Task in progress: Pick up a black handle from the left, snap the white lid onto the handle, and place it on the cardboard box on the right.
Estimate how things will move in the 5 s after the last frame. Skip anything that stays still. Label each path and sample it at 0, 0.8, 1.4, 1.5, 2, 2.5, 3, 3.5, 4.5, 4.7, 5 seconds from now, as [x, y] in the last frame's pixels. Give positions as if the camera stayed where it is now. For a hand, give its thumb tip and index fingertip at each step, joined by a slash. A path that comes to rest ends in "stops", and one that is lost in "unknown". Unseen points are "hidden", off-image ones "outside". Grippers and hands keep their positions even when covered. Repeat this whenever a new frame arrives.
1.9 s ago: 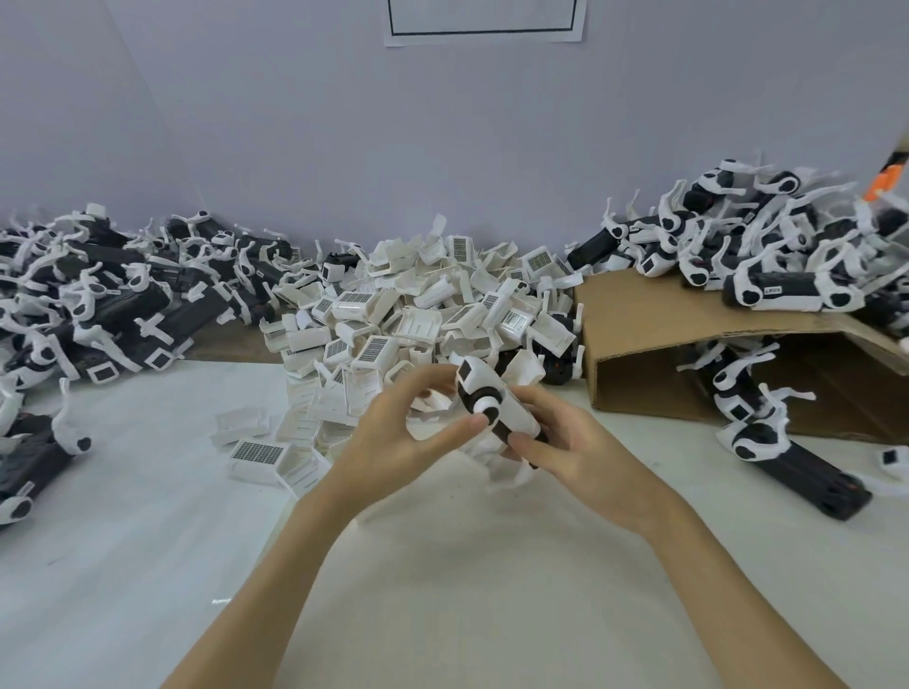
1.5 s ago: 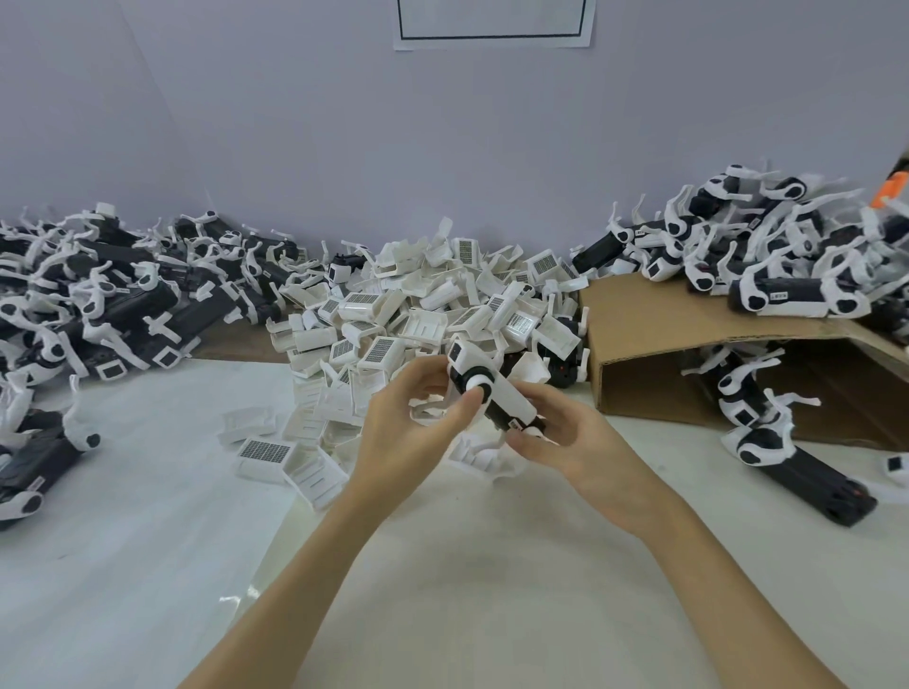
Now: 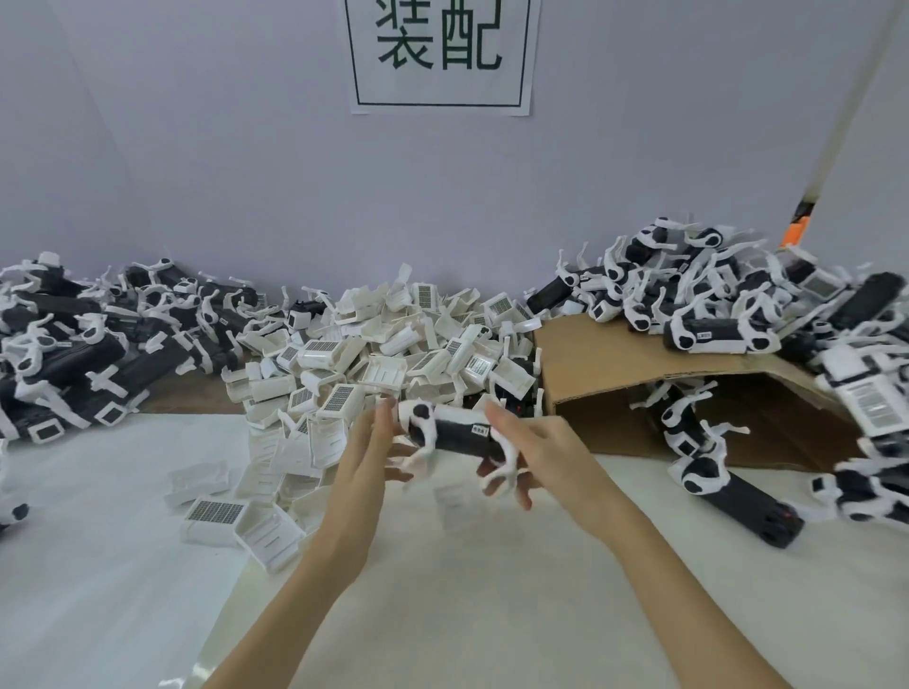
black handle with white legs: hidden hidden hidden hidden [252, 358] [477, 468] [449, 443] [450, 456] [433, 460] [442, 452] [437, 448]
left hand: [378, 401]/[409, 399] [329, 384]/[323, 385] [189, 386]/[158, 347] [193, 383]/[159, 345] [276, 379]/[251, 345] [491, 486]/[486, 429] [433, 447]/[394, 376] [434, 434]/[418, 446] [397, 451]/[410, 437] [407, 428]/[421, 421] [389, 416]/[423, 429]
right hand: [481, 405]/[484, 462] [499, 412]/[464, 425] [493, 412]/[453, 424] [492, 414]/[452, 424] [492, 413]/[453, 425] [479, 418]/[458, 414] [482, 414]/[463, 428] [500, 419]/[452, 447] [466, 456]/[447, 454] [473, 452]/[474, 420] [488, 434]/[456, 437]

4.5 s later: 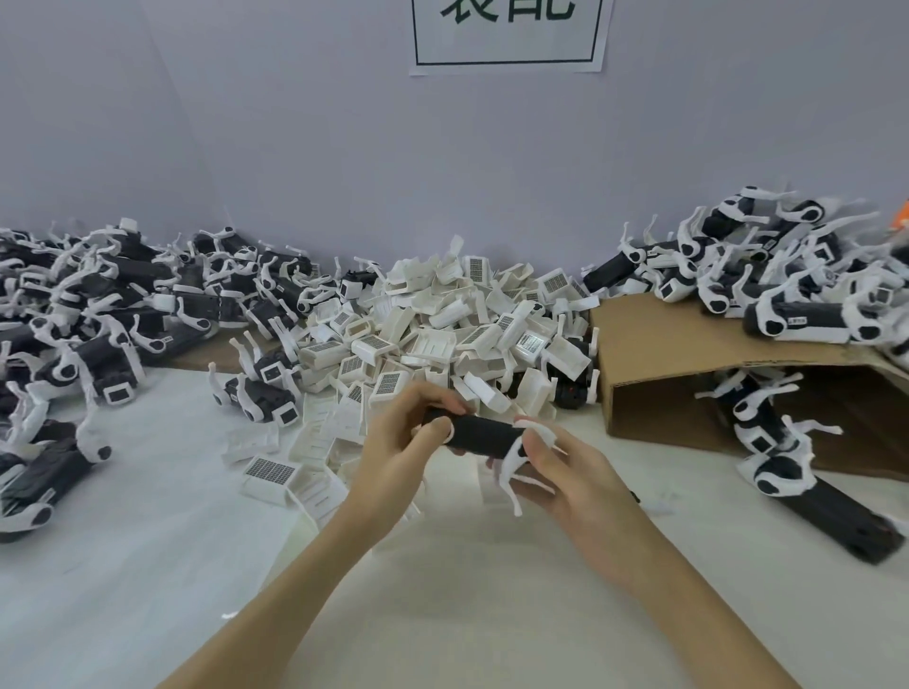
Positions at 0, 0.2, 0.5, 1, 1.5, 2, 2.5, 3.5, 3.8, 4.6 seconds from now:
black handle with white legs: [483, 436] [492, 428] [486, 424] [521, 423] [508, 443] [506, 465] [467, 452] [432, 428] [439, 432] [480, 475]
white plastic lid with grid label: [497, 486] [497, 486] [497, 486] [497, 486] [497, 486] hidden hidden [525, 448] [534, 432] [511, 454]
left hand: [446, 423]/[460, 410] [458, 401]/[471, 395] [439, 388]/[473, 403] [460, 395]/[496, 406] [467, 392]/[511, 388] [517, 436]/[491, 396] [421, 375]/[452, 411] [402, 372]/[403, 410] [410, 374]/[411, 413] [432, 392]/[466, 423]
right hand: [519, 434]/[497, 431] [526, 430]/[526, 399] [544, 413]/[507, 415] [510, 457]/[525, 424] [505, 468]/[518, 436] [489, 488]/[514, 432] [475, 504]/[503, 425] [515, 472]/[530, 438] [527, 443]/[537, 422] [511, 456]/[498, 428]

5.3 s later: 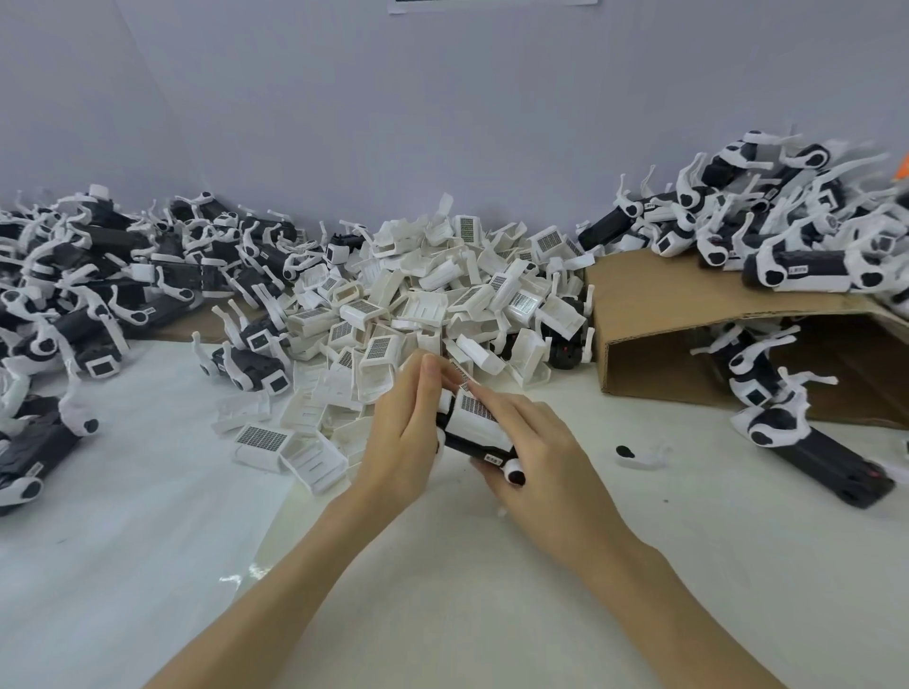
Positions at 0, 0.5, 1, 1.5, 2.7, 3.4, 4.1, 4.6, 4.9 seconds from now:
black handle with white legs: [476, 438] [489, 428] [491, 423] [492, 420] [505, 405] [502, 422] [491, 415] [508, 411] [508, 407]
white plastic lid with grid label: [480, 418] [497, 410] [497, 408] [495, 406] [507, 416] [507, 431] [492, 407] [522, 404] [522, 396]
left hand: [430, 354]/[463, 379] [496, 441]/[497, 382] [491, 435]/[482, 394] [492, 433]/[488, 388] [497, 421]/[507, 363] [501, 439]/[505, 378] [471, 377]/[480, 381] [528, 432]/[481, 387] [548, 432]/[486, 388]
right hand: [473, 462]/[473, 382] [496, 447]/[491, 389] [492, 444]/[508, 396] [497, 436]/[500, 373] [508, 432]/[522, 394] [491, 458]/[507, 415] [485, 443]/[495, 379] [508, 441]/[511, 372] [521, 434]/[509, 362]

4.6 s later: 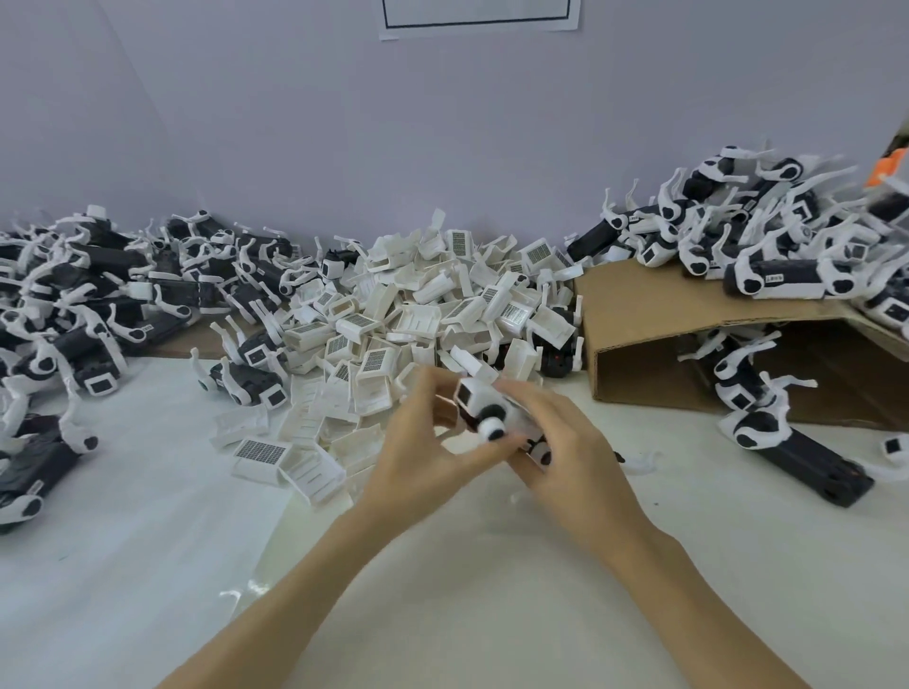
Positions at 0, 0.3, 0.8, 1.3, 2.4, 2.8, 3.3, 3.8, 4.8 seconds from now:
black handle with white legs: [500, 419] [500, 415] [468, 400] [690, 172] hidden hidden hidden hidden hidden
white plastic lid with grid label: [514, 412] [513, 404] [479, 388] hidden hidden hidden hidden hidden hidden
black handle with white legs: [247, 382] [247, 382] [247, 382] [247, 382] [207, 385] [212, 373] [447, 356] [475, 383] [480, 399]
left hand: [519, 439]/[473, 396] [538, 439]/[478, 397] [415, 354]/[451, 379] [386, 347]/[437, 373] [265, 384]/[266, 389] [236, 373]/[247, 394] [401, 356]/[437, 364] [450, 380]/[404, 421] [440, 368]/[470, 399]
right hand: [501, 448]/[503, 381] [514, 441]/[500, 372] [505, 408]/[486, 413] [745, 210]/[621, 237] [537, 376]/[501, 379] [528, 384]/[497, 385] [518, 372]/[486, 376] [502, 376]/[493, 381] [537, 425]/[514, 358]

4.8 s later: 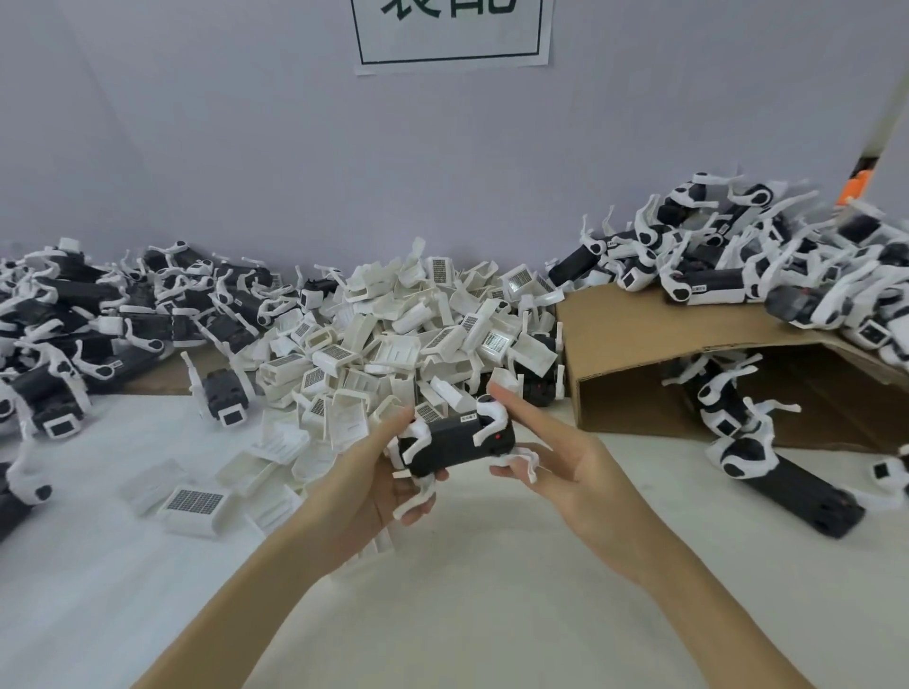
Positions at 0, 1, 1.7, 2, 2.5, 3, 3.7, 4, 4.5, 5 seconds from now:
black handle with white legs: [454, 440] [481, 468] [452, 452] [458, 460] [439, 454] [436, 447] [410, 437] [408, 443] [429, 447] [449, 452]
white plastic lid with grid label: [504, 384] [504, 384] [504, 384] [504, 384] [504, 384] [504, 384] [504, 384] [498, 402] [514, 437] [531, 422]
left hand: [415, 405]/[448, 435] [515, 496]/[488, 413] [465, 490]/[438, 415] [454, 482]/[439, 397] [429, 423]/[432, 433] [424, 415]/[443, 444] [407, 438]/[398, 411] [411, 445]/[406, 417] [428, 454]/[425, 428] [438, 456]/[432, 424]
right hand: [518, 462]/[491, 393] [488, 485]/[467, 424] [471, 493]/[494, 397] [495, 482]/[502, 417] [489, 451]/[478, 443] [511, 429]/[488, 460] [542, 432]/[505, 373] [523, 418]/[520, 413] [520, 431]/[540, 432] [530, 410]/[524, 412]

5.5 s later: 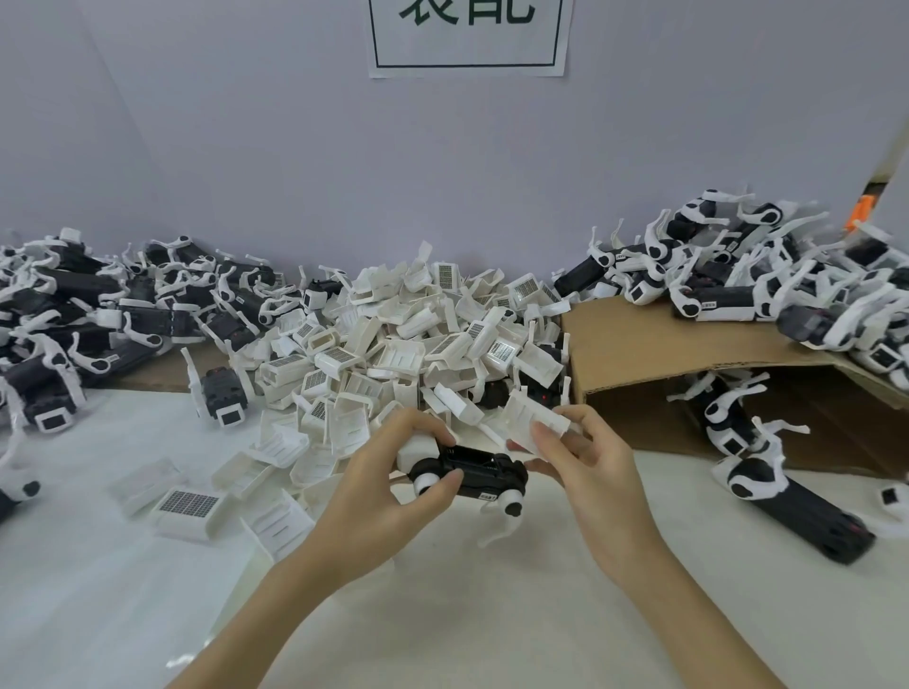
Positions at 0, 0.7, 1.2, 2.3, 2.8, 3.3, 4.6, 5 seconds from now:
white plastic lid with grid label: [533, 423] [525, 434] [497, 458] [470, 460] [472, 442] [475, 447] [468, 468] [473, 485]
left hand: [454, 473]/[449, 439] [454, 473]/[449, 439] [459, 475]/[451, 441] [447, 433]/[440, 424] [461, 460]/[458, 424] [465, 473]/[468, 432] [464, 477]/[471, 422] [470, 490]/[472, 425]
right hand: [534, 428]/[538, 425] [538, 416]/[514, 404] [505, 468]/[482, 426] [439, 510]/[453, 422] [461, 486]/[487, 433] [468, 489]/[482, 443] [473, 484]/[477, 438] [460, 508]/[462, 450]

